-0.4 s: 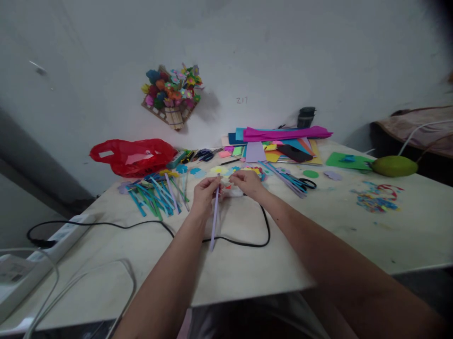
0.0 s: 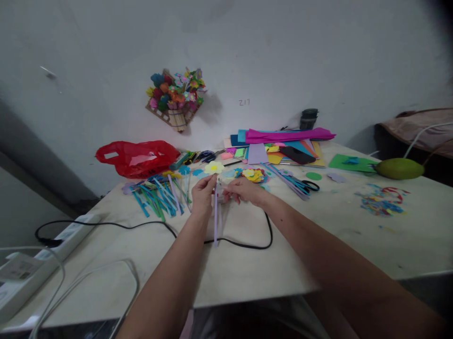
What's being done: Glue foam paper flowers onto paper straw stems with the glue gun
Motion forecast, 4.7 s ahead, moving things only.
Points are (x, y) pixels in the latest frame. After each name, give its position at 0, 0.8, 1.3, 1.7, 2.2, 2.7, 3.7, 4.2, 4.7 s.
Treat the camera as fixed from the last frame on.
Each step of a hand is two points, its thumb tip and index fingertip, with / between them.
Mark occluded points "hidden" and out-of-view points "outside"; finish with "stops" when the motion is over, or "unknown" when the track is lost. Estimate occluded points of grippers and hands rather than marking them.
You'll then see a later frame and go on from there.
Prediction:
lilac paper straw: (216, 209) (224, 193) (215, 181) (206, 176) (168, 188) (167, 194) hidden hidden hidden
yellow foam flower: (214, 168) (228, 155) (208, 151) (189, 150) (160, 163) (159, 174) hidden hidden hidden
left hand: (216, 177)/(215, 177) (227, 183)/(226, 186) (216, 178)/(215, 180) (211, 177)/(209, 181) (169, 184)/(169, 187) (165, 194)/(164, 195) (214, 180)/(211, 184) (225, 188)/(221, 191) (226, 188)/(221, 190)
right hand: (223, 187)/(224, 198) (225, 193)/(230, 198) (217, 204)/(225, 208) (218, 196)/(222, 202) (226, 182)/(232, 189) (242, 167)/(245, 176) (262, 165)/(262, 169) (260, 184)/(263, 181) (260, 189)/(268, 182)

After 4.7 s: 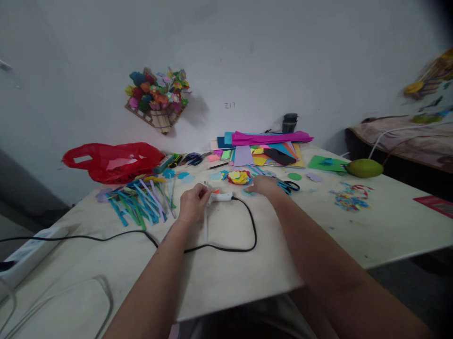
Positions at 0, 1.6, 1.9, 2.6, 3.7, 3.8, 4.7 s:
lilac paper straw: hidden hidden (274, 183) (246, 179) (225, 189) (224, 189) (209, 202)
left hand: (211, 191)/(207, 194) (211, 190)/(206, 195) (212, 190)/(207, 196) (210, 187)/(210, 194) (202, 183)/(203, 191) stops
right hand: (245, 191)/(254, 184) (272, 178)/(273, 175) (271, 175)/(273, 172) (242, 176)/(247, 177) (222, 189)/(226, 191) (222, 189)/(226, 191) (207, 204)/(212, 206)

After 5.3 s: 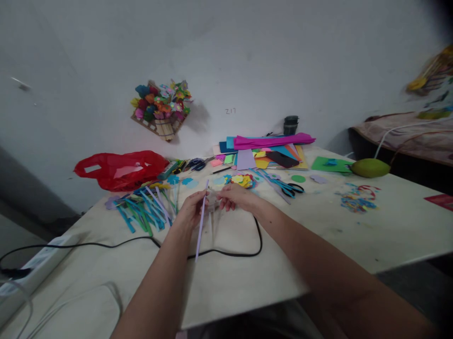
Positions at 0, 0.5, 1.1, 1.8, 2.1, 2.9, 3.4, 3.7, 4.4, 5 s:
lilac paper straw: (202, 219) (200, 231) (196, 237) (195, 239) (196, 238) (211, 236) (211, 232) (208, 230) (196, 228) (194, 224)
white hot glue gun: (214, 201) (214, 201) (214, 201) (214, 201) (214, 201) (214, 201) (214, 201) (214, 201) (209, 202) (224, 187)
left hand: (207, 192)/(209, 194) (214, 196)/(215, 200) (216, 198)/(218, 202) (216, 198)/(219, 199) (217, 199)/(218, 201) (218, 198)/(217, 202) (218, 197)/(217, 199) (216, 196)/(215, 197) (201, 190)/(201, 188) (202, 190)/(202, 188)
right hand: (216, 193)/(218, 199) (222, 188)/(217, 179) (220, 192)/(214, 192) (218, 194)/(215, 194) (219, 194)/(216, 195) (220, 193)/(217, 195) (220, 190)/(215, 190) (221, 189)/(219, 185) (225, 204)/(215, 195) (229, 191)/(232, 188)

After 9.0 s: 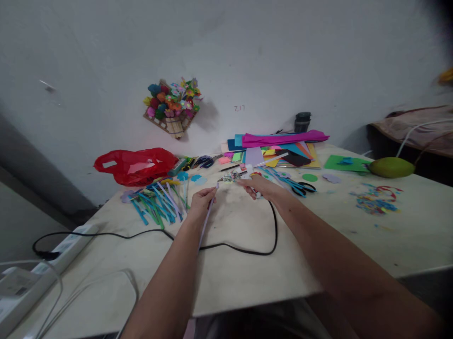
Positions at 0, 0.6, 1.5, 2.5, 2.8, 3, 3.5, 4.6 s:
light blue foam flower with green center: hidden hidden hidden hidden (246, 180) (240, 179) (233, 178) (226, 182)
white hot glue gun: (239, 175) (237, 185) (230, 197) stops
left hand: (217, 190)/(218, 189) (208, 185)/(208, 183) (215, 187)/(217, 183) (221, 190)/(221, 187) (222, 191)/(223, 187) (223, 192)/(224, 188) (225, 192)/(226, 189) (226, 193)/(228, 190)
right hand: (238, 180)/(247, 188) (239, 189)/(237, 184) (247, 177)/(246, 180) (260, 187)/(258, 187) (248, 176)/(251, 180) (243, 175)/(246, 179) (236, 175)/(237, 175) (232, 180)/(228, 180)

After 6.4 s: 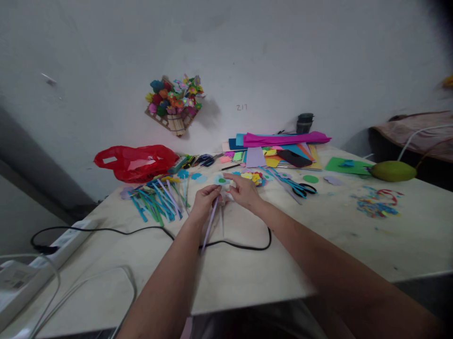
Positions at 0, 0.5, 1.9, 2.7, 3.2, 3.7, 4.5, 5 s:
right hand: (233, 188)/(223, 176) (238, 184)/(229, 174) (229, 186)/(222, 182) (228, 189)/(223, 187) (238, 186)/(227, 172) (236, 187)/(224, 178) (229, 188)/(223, 185) (229, 188)/(223, 188)

